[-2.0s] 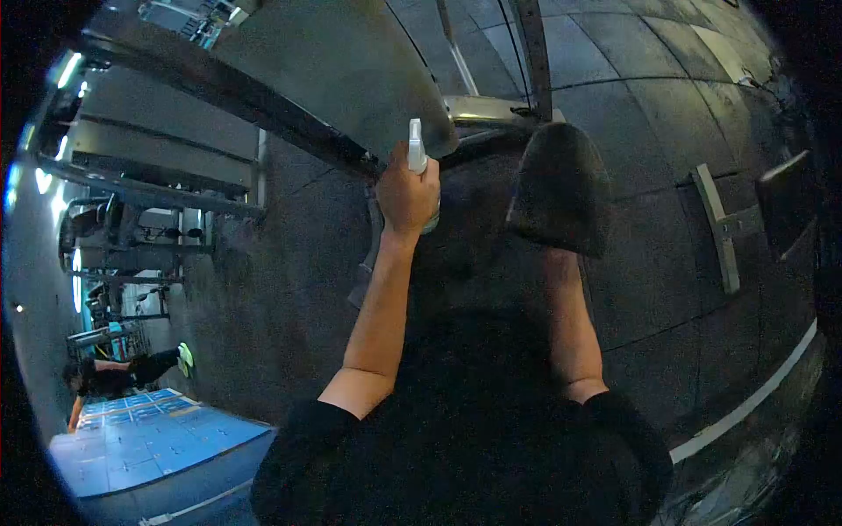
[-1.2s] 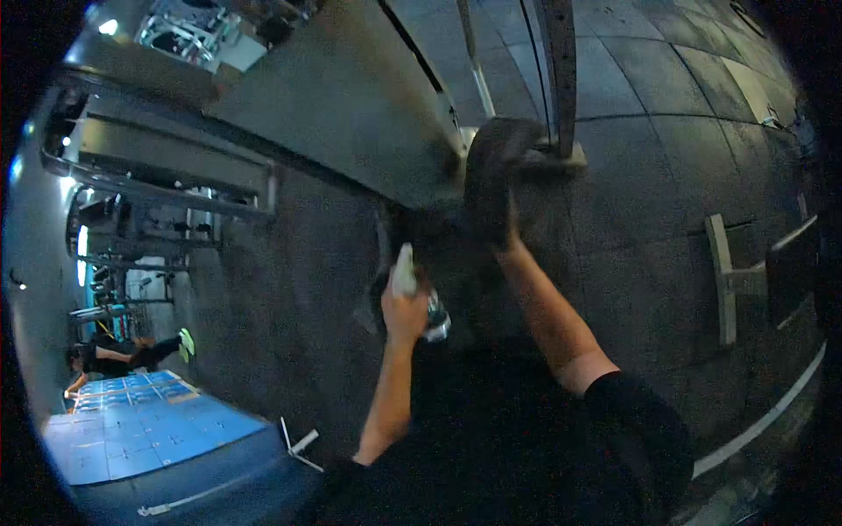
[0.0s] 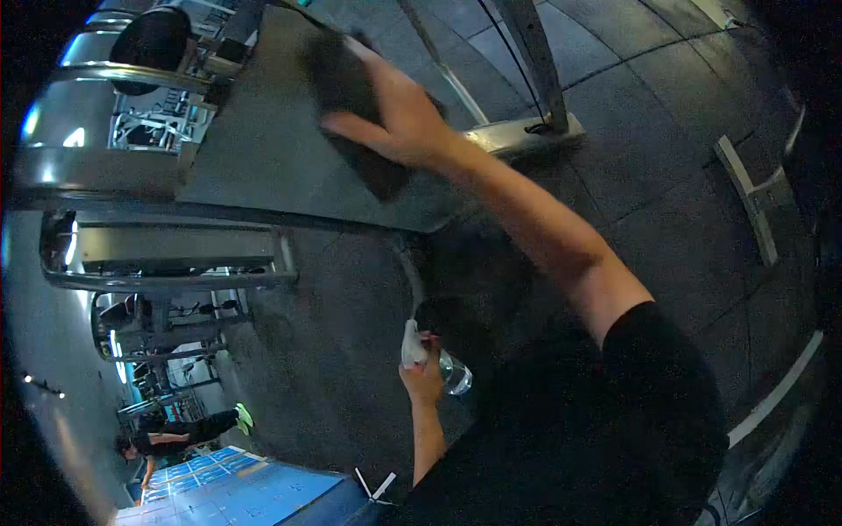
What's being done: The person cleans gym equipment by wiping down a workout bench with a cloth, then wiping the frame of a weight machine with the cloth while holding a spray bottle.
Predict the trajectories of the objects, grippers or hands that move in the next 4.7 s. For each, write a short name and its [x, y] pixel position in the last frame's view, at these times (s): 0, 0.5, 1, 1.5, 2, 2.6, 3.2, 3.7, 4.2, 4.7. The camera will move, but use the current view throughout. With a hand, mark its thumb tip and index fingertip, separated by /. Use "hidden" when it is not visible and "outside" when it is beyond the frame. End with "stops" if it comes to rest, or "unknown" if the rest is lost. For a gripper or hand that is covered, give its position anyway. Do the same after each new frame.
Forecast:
clear spray bottle with white trigger: [438, 362] [438, 348] [438, 356] [439, 378] [442, 353] [443, 366] [446, 371] [461, 339] [475, 334] [433, 325]
dark cleaning cloth: [355, 116] [473, 166] [283, 102] [445, 176] [392, 139] [305, 101] [467, 179] [318, 101] [466, 160] [431, 121]
left hand: [434, 342]/[426, 333] [431, 330]/[424, 319] [436, 340]/[422, 327] [431, 360]/[422, 351] [435, 332]/[427, 323] [438, 347]/[433, 340] [441, 356]/[434, 345] [461, 325]/[451, 315] [473, 316]/[462, 304] [434, 310]/[411, 289]
right hand: [328, 131]/[347, 44] [467, 171]/[468, 157] [264, 151]/[310, 11] [431, 202]/[457, 136] [368, 179]/[403, 92] [246, 133]/outside [456, 207]/[474, 154] [293, 117]/[334, 26] [451, 180]/[459, 157] [412, 139]/[415, 122]

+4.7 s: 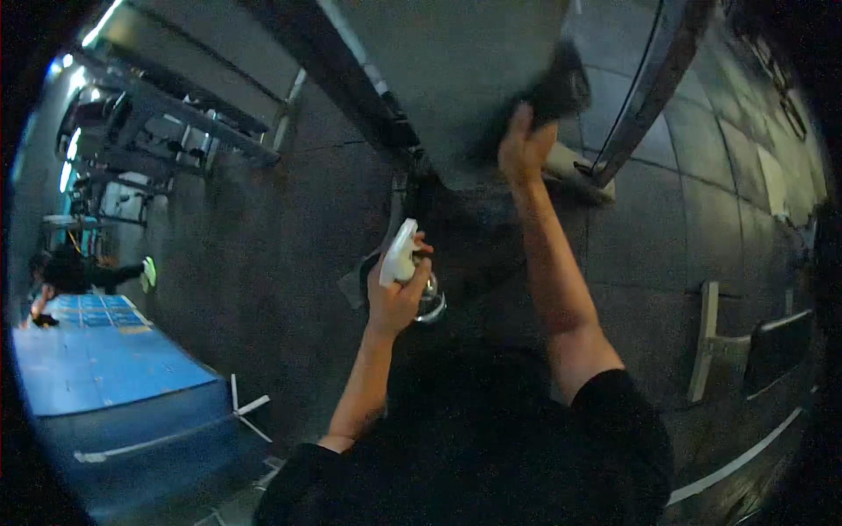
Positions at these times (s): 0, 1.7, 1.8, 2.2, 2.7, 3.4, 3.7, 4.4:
clear spray bottle with white trigger: [417, 280] [425, 251] [417, 252] [421, 247] [418, 248] [411, 248] [417, 250] [415, 256]
dark cleaning cloth: [542, 103] [494, 147] [479, 155] [400, 12] [475, 149] [475, 152] [438, 58] [496, 178]
left hand: [427, 266]/[415, 233] [428, 242]/[421, 236] [423, 240]/[416, 234] [423, 237]/[416, 232] [421, 237]/[413, 234] [413, 237]/[408, 234] stops
right hand: [518, 104]/[524, 93] [474, 149]/[461, 156] [469, 148]/[451, 153] [376, 18]/outside [465, 180]/[459, 159] [475, 174]/[466, 160] [438, 93]/[428, 67] [491, 186]/[477, 172]

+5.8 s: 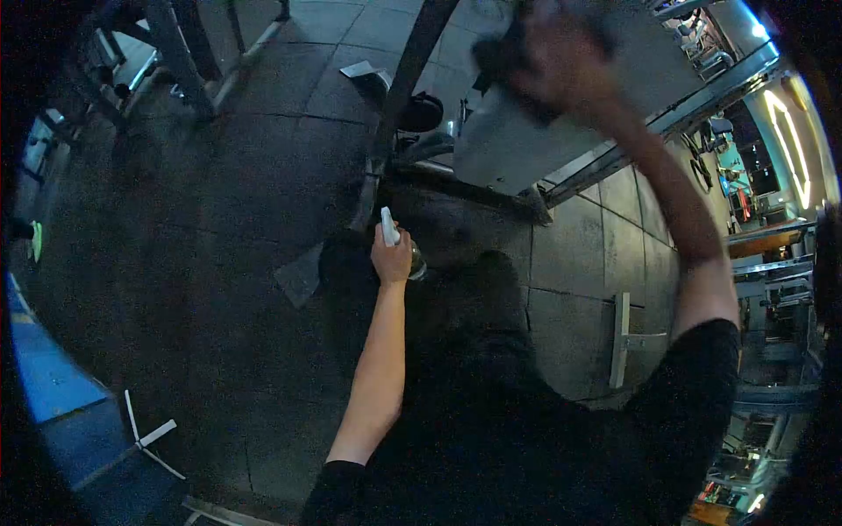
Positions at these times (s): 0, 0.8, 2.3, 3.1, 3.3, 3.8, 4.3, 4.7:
clear spray bottle with white trigger: [401, 246] [403, 243] [396, 250] [395, 251] [398, 248] [404, 248] [402, 249] [411, 273]
dark cleaning cloth: [537, 55] [468, 152] [537, 161] [522, 164] [503, 171] [572, 90] [459, 154] [497, 202]
left hand: [401, 229]/[394, 222] [403, 227]/[393, 221] [397, 232]/[391, 225] [398, 235]/[389, 224] [399, 233]/[390, 224] [406, 234]/[399, 228] [404, 235]/[395, 229] [408, 255]/[399, 248]
right hand: [517, 80]/[523, 30] [467, 183]/[458, 163] [523, 154]/[556, 148] [513, 158]/[527, 155] [515, 162]/[514, 154] [559, 36]/[596, 31] [439, 159]/[437, 146] [471, 187]/[476, 186]

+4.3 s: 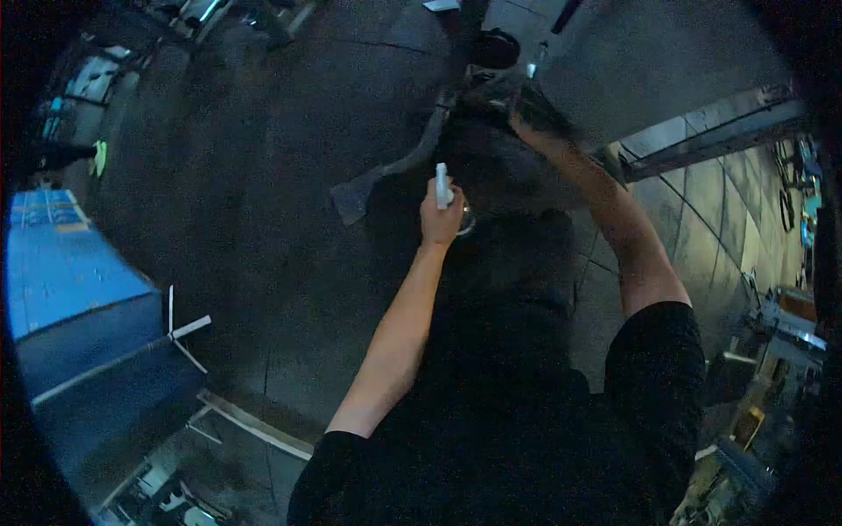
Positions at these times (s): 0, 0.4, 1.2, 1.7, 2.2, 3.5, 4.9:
clear spray bottle with white trigger: [453, 204] [452, 233] [363, 178] [364, 166] [370, 170] [231, 171] [224, 161]
dark cleaning cloth: [539, 113] [575, 176] [558, 269] [547, 296] [512, 270] [438, 159] [438, 162]
left hand: [457, 190]/[449, 180] [452, 213]/[444, 203] [378, 157]/[377, 146] [383, 167]/[389, 158] [391, 164]/[397, 155] [235, 166]/[234, 150] [214, 171]/[217, 146]
right hand: [515, 113]/[516, 100] [549, 152]/[556, 153] [552, 260]/[571, 252] [559, 301]/[578, 308] [523, 261]/[542, 265] [423, 155]/[452, 169] [421, 157]/[452, 172]

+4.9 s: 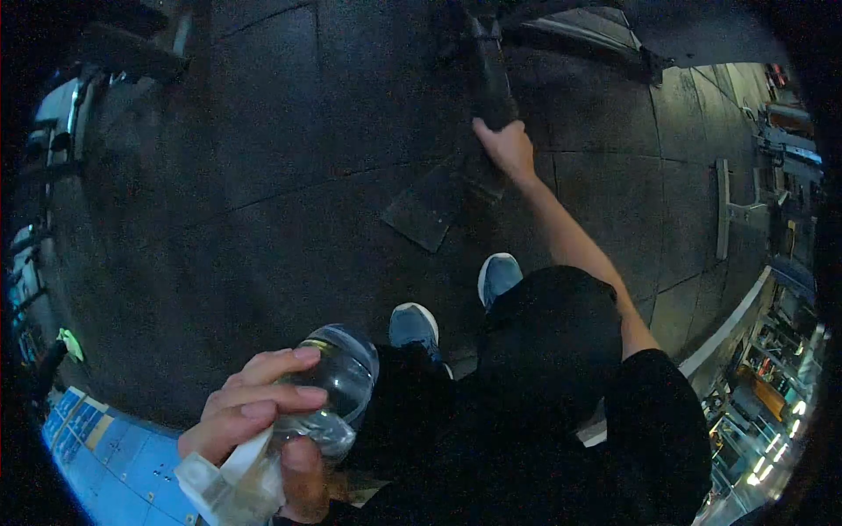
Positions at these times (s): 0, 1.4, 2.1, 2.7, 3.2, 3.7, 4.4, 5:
clear spray bottle with white trigger: [300, 421] [298, 412] [302, 410] [320, 380] [274, 271] hidden hidden hidden
dark cleaning cloth: [495, 121] [478, 52] [483, 189] [427, 190] [445, 210] [699, 114] [673, 68] hidden
left hand: [306, 459]/[237, 403] [275, 421]/[226, 370] [286, 445]/[215, 389] [313, 391]/[251, 338] [277, 232]/[254, 208] unknown
right hand: [475, 124]/[513, 126] [467, 66]/[500, 57] [469, 208]/[485, 173] [420, 231]/[402, 195] [464, 231]/[457, 231] [740, 157]/[717, 121] [729, 102]/[682, 55] unknown

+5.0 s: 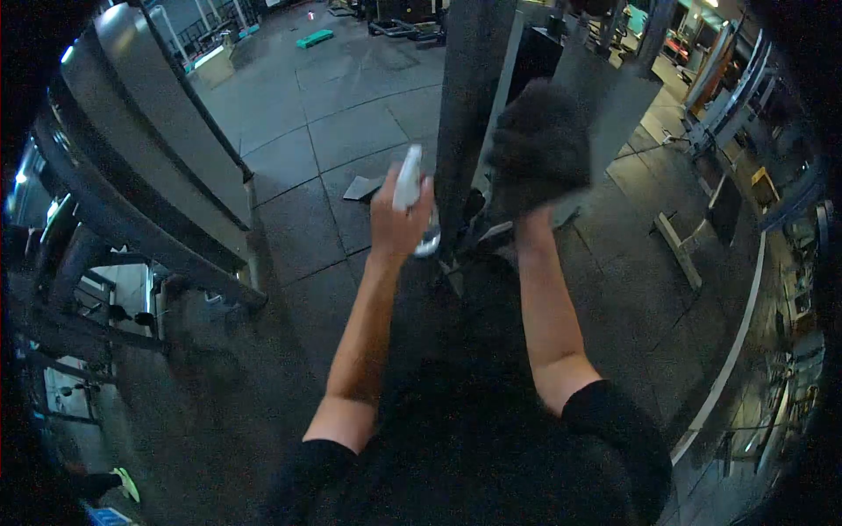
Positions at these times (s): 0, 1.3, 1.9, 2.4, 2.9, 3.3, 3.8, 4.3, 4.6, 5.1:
clear spray bottle with white trigger: [417, 210] [379, 324] [381, 326] [380, 329] [384, 309] [382, 320] [378, 335] [379, 324] [380, 318] [369, 326]
dark cleaning cloth: [539, 147] outside [452, 194] [492, 43] [483, 58] [450, 209] [488, 57] [460, 158] [448, 199] [498, 39]
left hand: [428, 181]/[418, 175] [379, 302]/[376, 301] [379, 308]/[376, 304] [377, 310]/[375, 309] [382, 291]/[382, 289] [379, 301]/[376, 298] [374, 316]/[371, 311] unknown

